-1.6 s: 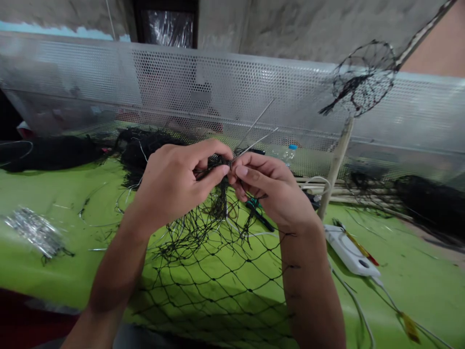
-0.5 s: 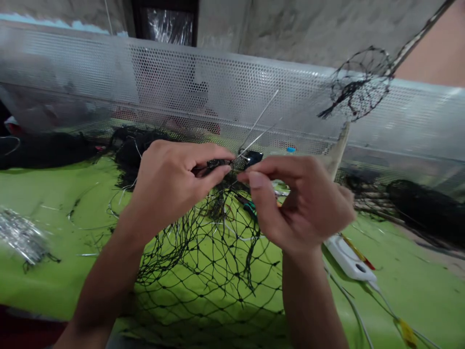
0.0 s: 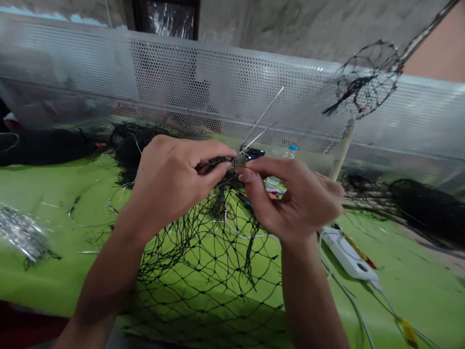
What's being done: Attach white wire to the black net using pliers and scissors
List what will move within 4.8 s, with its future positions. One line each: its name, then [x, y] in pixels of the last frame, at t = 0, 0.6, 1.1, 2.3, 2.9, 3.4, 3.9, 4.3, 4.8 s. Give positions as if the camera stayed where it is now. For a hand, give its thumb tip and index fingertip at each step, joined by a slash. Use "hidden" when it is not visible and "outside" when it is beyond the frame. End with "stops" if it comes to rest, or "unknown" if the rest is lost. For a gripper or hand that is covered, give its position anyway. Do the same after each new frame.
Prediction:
left hand: [231, 161]/[237, 159] [229, 164]/[233, 166] [232, 166]/[231, 181] [260, 187]/[271, 186] [259, 188]/[271, 184] [263, 191]/[267, 188] [258, 188]/[257, 195] [269, 194]/[269, 194] [246, 181]/[248, 184]
right hand: [245, 172]/[236, 172] [242, 172]/[226, 172] [239, 182]/[224, 187] [269, 191]/[260, 202] [265, 190]/[259, 195] [264, 184]/[261, 189] [264, 185]/[257, 188] [268, 186]/[259, 189] [263, 180]/[257, 183]

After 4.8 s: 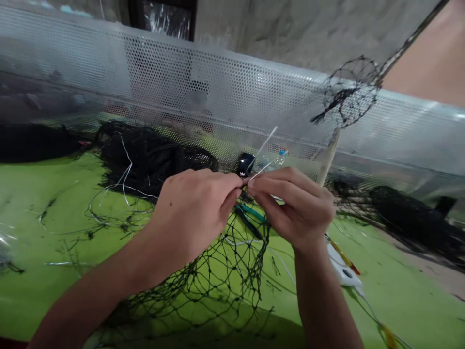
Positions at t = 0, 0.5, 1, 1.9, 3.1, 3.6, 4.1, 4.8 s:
left hand: [234, 186]/[236, 189] [235, 189]/[236, 188] [225, 178]/[227, 175] [228, 176]/[245, 168] [227, 174]/[230, 174] [233, 178]/[236, 179] [235, 187]/[237, 189] [240, 189]/[234, 190]
right hand: [251, 186]/[245, 189] [253, 184]/[248, 189] [249, 202]/[250, 204] [248, 194]/[249, 198] [246, 190]/[246, 200] [242, 192]/[247, 210] [231, 200]/[236, 214] [244, 198]/[238, 213]

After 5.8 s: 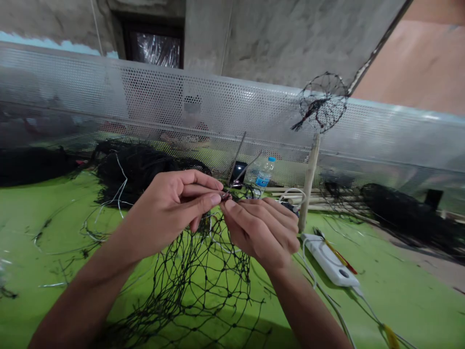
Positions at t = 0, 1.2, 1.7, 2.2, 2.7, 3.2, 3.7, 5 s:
left hand: [224, 196]/[224, 193] [219, 197]/[224, 203] [216, 188]/[221, 192] [217, 191]/[221, 194] [218, 195]/[219, 204] [215, 199]/[220, 207] [216, 194]/[214, 203] [219, 227]/[216, 230]
right hand: [228, 202]/[222, 210] [221, 202]/[220, 205] [220, 194]/[218, 198] [220, 192]/[222, 194] [215, 196]/[223, 197] [215, 197]/[225, 196] [221, 191]/[228, 195] [217, 223]/[213, 219]

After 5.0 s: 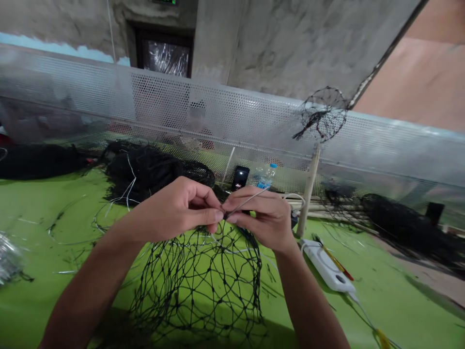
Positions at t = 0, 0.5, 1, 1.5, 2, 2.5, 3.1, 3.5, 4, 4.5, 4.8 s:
left hand: [225, 222]/[222, 225] [225, 214]/[224, 221] [227, 201]/[227, 208] [227, 194]/[231, 195] [224, 196]/[232, 198] [220, 203]/[230, 198] [224, 206]/[228, 202] [226, 195]/[229, 199] [223, 189]/[222, 195] [220, 190]/[219, 197] [220, 194]/[219, 204]
right hand: [223, 218]/[221, 213] [228, 212]/[223, 209] [231, 202]/[227, 209] [231, 201]/[231, 208] [230, 201]/[229, 208] [232, 200]/[229, 210] [234, 202]/[231, 213] [231, 201]/[227, 211] [226, 200]/[225, 208] [231, 198]/[229, 202] [225, 202]/[224, 203]

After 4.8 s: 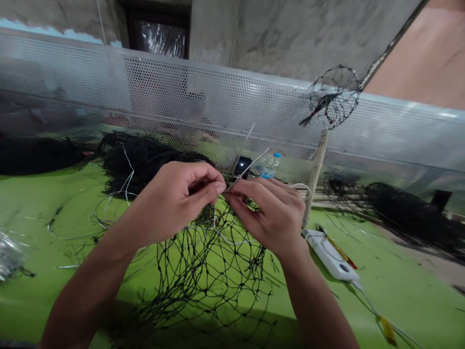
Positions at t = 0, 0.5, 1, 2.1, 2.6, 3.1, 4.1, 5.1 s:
left hand: [223, 186]/[222, 196] [222, 194]/[220, 205] [226, 196]/[227, 203] [236, 191]/[239, 176] [232, 195]/[237, 189] [227, 194]/[233, 196] [228, 202]/[220, 194] [240, 197]/[226, 211]
right hand: [229, 194]/[228, 195] [230, 207]/[221, 199] [233, 203]/[225, 206] [243, 187]/[240, 192] [237, 188]/[235, 188] [238, 189]/[236, 196] [234, 188]/[232, 195] [236, 189]/[232, 195]

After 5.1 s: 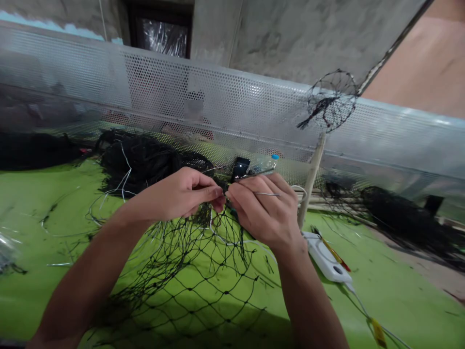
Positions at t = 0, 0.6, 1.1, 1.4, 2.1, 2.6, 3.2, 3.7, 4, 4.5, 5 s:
left hand: [236, 197]/[221, 211] [225, 192]/[227, 198] [227, 190]/[233, 188] [228, 187]/[230, 190] [233, 186]/[233, 188] [230, 194]/[234, 199] [231, 192]/[230, 194] [223, 185]/[222, 185] [223, 185]/[226, 186] [233, 193]/[239, 189] [230, 192]/[233, 187]
right hand: [232, 190]/[228, 196] [229, 186]/[228, 193] [239, 180]/[237, 189] [240, 181]/[239, 191] [240, 182]/[240, 195] [239, 188]/[242, 204] [242, 190]/[237, 195] [243, 185]/[240, 188] [241, 180]/[238, 184] [246, 190]/[246, 207] [239, 188]/[244, 200]

